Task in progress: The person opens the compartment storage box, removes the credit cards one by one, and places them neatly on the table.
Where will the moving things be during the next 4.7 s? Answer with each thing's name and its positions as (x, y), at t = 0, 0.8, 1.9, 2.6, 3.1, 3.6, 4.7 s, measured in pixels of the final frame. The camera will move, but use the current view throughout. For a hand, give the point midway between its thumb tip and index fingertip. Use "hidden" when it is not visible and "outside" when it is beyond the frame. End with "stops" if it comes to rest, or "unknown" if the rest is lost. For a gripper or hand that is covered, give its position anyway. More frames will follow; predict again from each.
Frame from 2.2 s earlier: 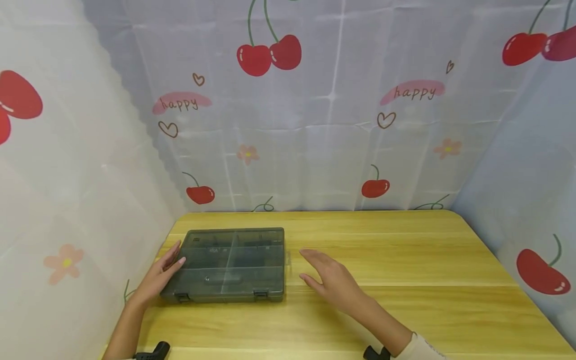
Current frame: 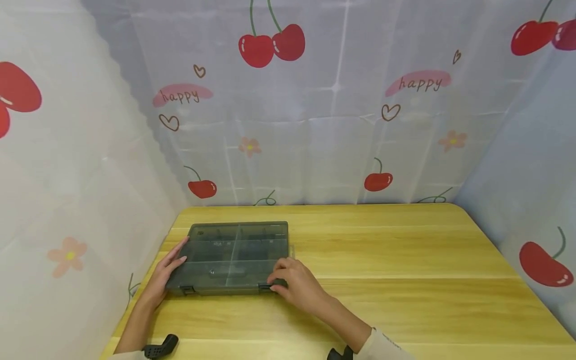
right hand: (271, 289) (271, 289) (270, 298) (269, 298) (258, 290) (227, 287) (190, 289)

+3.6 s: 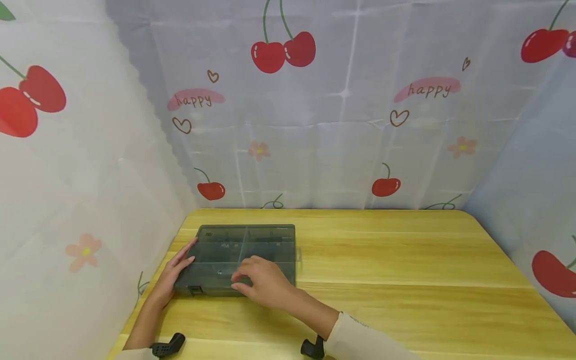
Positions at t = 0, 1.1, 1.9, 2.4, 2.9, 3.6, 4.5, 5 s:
right hand: (235, 287) (198, 288) (197, 289) (199, 292) (200, 295) (220, 289) (276, 269) (288, 268)

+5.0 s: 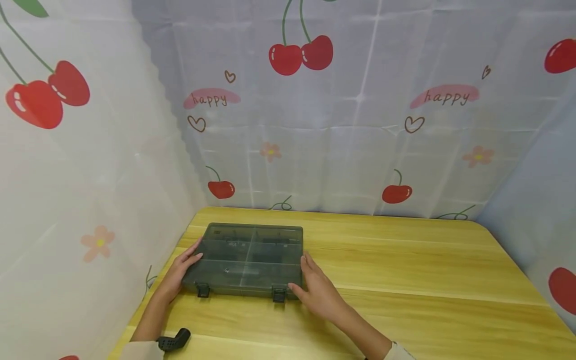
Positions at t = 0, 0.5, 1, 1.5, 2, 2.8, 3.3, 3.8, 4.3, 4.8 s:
left hand: (204, 245) (204, 245) (203, 244) (201, 241) (196, 240) (199, 237) (202, 226) (203, 219) (208, 215) (211, 214)
right hand: (297, 270) (298, 272) (297, 274) (300, 276) (299, 267) (299, 251) (302, 232) (303, 224) (303, 220) (304, 219)

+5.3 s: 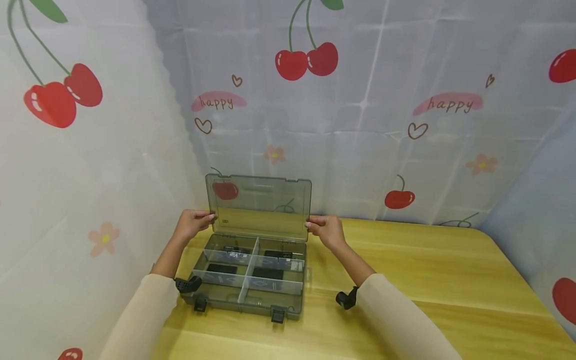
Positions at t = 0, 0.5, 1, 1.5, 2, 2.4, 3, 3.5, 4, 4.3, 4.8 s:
left hand: (216, 215) (220, 221) (221, 227) (220, 232) (219, 234) (218, 235) (211, 237) (203, 246) (204, 257) stops
right hand: (309, 222) (311, 228) (312, 234) (312, 237) (311, 238) (310, 240) (310, 240) (311, 240) (313, 237) (310, 240) (302, 244)

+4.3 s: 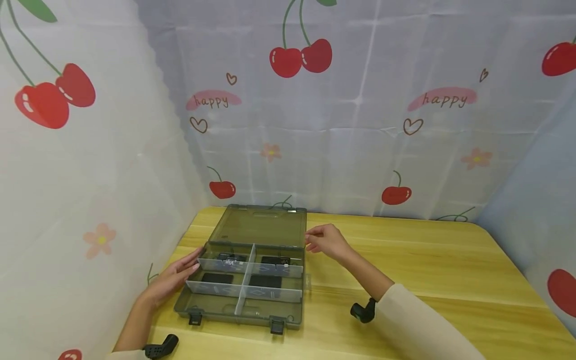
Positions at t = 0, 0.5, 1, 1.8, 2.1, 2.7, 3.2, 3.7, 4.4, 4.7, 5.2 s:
right hand: (308, 237) (299, 242) (293, 244) (289, 248) (288, 247) (286, 247) (286, 246) (284, 247) (277, 247) stops

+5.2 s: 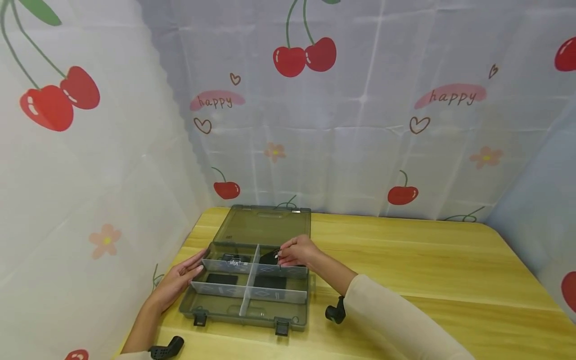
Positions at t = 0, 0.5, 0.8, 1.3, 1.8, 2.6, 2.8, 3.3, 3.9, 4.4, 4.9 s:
black credit card: (271, 257) (271, 257) (272, 255) (276, 253) (283, 249) (303, 247) (307, 246) (315, 240) (327, 235) (339, 234) (349, 236)
right hand: (281, 252) (283, 251) (287, 248) (291, 245) (300, 244) (320, 244) (323, 242) (333, 238) (345, 233) (357, 232) (367, 234)

